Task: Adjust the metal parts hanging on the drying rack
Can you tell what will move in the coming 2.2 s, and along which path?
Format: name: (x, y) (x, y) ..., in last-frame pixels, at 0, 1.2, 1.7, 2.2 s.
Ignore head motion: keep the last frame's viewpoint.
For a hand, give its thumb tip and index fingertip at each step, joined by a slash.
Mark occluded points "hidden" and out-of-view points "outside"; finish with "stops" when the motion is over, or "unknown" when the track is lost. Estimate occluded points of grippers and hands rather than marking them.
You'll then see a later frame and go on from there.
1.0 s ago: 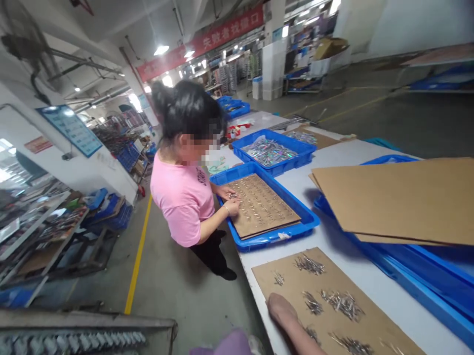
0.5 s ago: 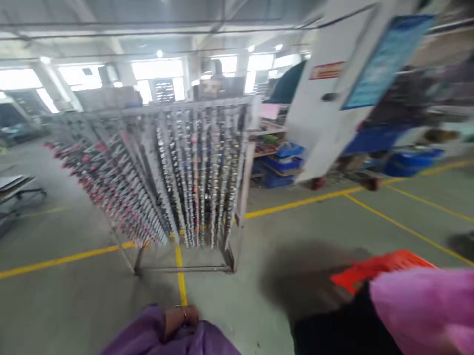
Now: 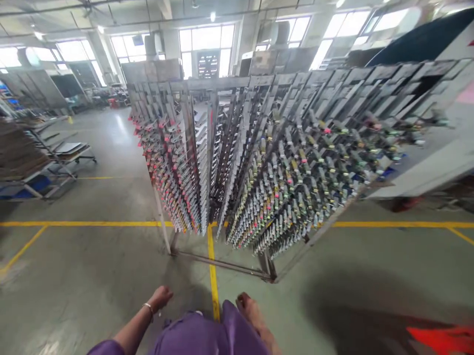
bunch of small metal parts: hidden (234, 172) (228, 168) (228, 179)
left hand: (176, 295)/(166, 297) (238, 146)/(234, 159) (242, 147)/(236, 159) (232, 148)/(228, 160)
right hand: (234, 300)/(238, 305) (241, 159)/(233, 169) (229, 159)/(227, 167) (237, 169)/(229, 175)

